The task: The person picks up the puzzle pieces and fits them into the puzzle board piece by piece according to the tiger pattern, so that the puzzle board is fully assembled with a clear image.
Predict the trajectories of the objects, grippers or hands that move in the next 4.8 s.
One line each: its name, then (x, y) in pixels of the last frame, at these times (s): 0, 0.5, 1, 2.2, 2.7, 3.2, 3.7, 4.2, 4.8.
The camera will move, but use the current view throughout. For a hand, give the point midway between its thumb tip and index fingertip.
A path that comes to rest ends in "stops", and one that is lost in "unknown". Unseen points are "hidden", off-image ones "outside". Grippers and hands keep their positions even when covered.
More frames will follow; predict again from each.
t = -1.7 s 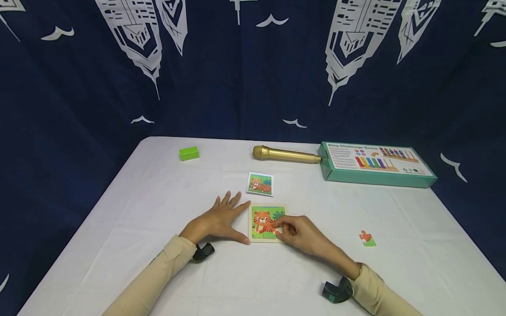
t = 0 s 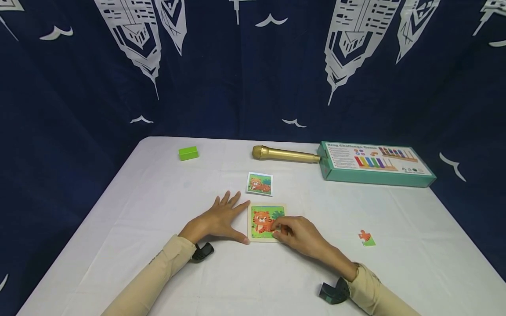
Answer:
orange and green puzzle corner piece: (367, 238) (367, 238) (367, 238) (366, 239) (366, 240) (366, 239) (364, 234) (363, 229) (334, 226)
right hand: (278, 234) (280, 235) (293, 233) (368, 241) (372, 240) (372, 240) (371, 237) (370, 230) (341, 228)

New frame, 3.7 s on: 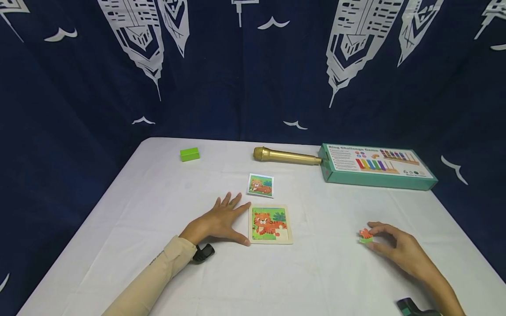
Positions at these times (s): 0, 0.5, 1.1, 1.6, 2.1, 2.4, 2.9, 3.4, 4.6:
orange and green puzzle corner piece: (365, 236) (364, 231) (335, 228) (305, 223) (297, 225) (290, 225) (286, 228) (284, 230) (282, 232)
right hand: (373, 239) (371, 233) (342, 230) (314, 225) (305, 226) (297, 228) (293, 231) (290, 232) (287, 236)

